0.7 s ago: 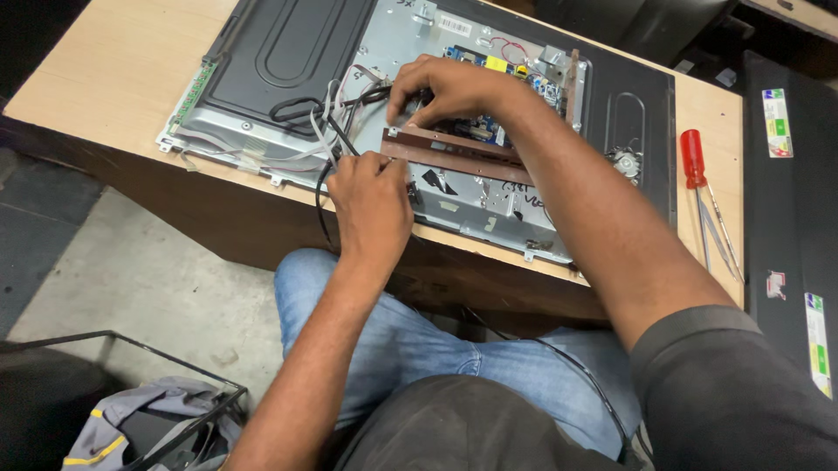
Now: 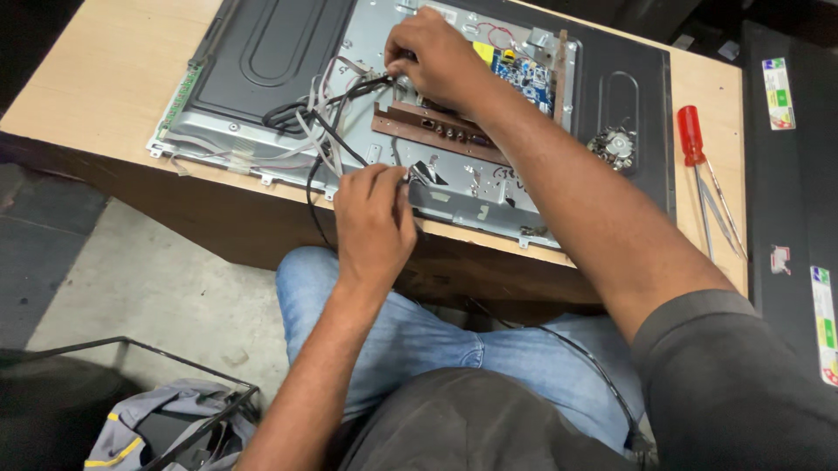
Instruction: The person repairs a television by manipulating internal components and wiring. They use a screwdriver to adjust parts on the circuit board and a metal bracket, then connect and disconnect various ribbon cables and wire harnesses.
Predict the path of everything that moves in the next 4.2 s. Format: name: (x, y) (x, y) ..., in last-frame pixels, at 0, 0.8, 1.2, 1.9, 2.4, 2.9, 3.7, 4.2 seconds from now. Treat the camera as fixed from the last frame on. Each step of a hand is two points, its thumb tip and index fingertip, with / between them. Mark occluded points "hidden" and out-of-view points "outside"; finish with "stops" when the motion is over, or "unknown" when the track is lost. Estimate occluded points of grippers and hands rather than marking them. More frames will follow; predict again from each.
black sleeved cable: (306, 115) (306, 115) (302, 107) (148, 66) (197, 202) (285, 123) (299, 129) (299, 129)
grey ribbon cable: (318, 120) (318, 120) (318, 120) (318, 120) (318, 120) (318, 120) (332, 108) (350, 102)
left hand: (404, 189)/(401, 172) (413, 226)/(403, 181) (393, 187)/(367, 192) (112, 226)/(105, 209) (212, 277)/(198, 259) (292, 139)/(283, 127) (311, 62)/(305, 56) (345, 75)/(334, 65)
right hand: (390, 70)/(395, 63) (463, 293)/(454, 288) (498, 344)/(491, 336) (499, 352)/(492, 346) (503, 351)/(497, 344) (513, 357)/(508, 350) (513, 363)/(507, 356) (504, 362)/(500, 355)

